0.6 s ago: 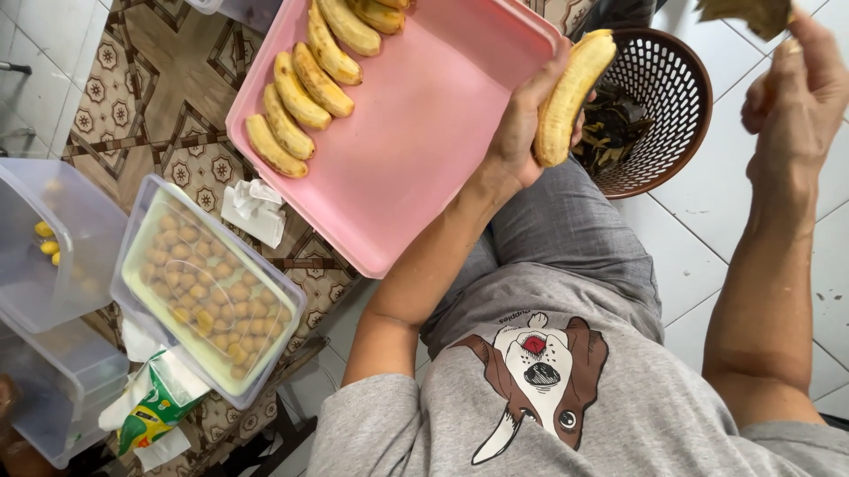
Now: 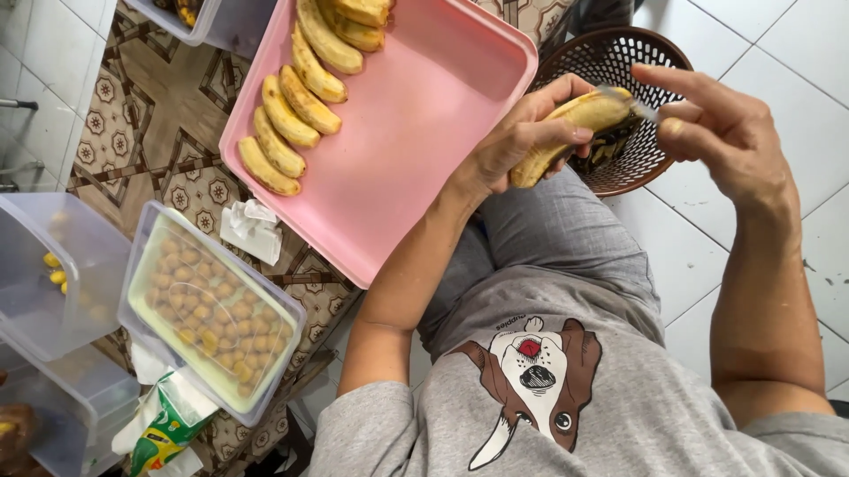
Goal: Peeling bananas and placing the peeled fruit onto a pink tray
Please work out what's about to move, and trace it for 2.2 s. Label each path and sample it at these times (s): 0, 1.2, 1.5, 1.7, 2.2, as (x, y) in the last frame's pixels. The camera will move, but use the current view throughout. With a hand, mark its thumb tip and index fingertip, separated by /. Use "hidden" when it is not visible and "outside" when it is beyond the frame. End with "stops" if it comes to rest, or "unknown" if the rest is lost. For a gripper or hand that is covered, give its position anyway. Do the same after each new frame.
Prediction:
partly peeled banana: (568, 130) (570, 165) (570, 110) (561, 69) (604, 44)
small yellow-handled knife: (643, 111) (643, 101) (651, 52) (648, 45) (617, 116)
left hand: (581, 136)/(599, 104) (580, 183)/(609, 158) (582, 94)/(612, 79) (558, 32)/(595, 39) outside
right hand: (660, 133)/(645, 71) (658, 123)/(642, 86) (678, 89)/(671, 39) (677, 91)/(670, 44) (626, 135)/(633, 76)

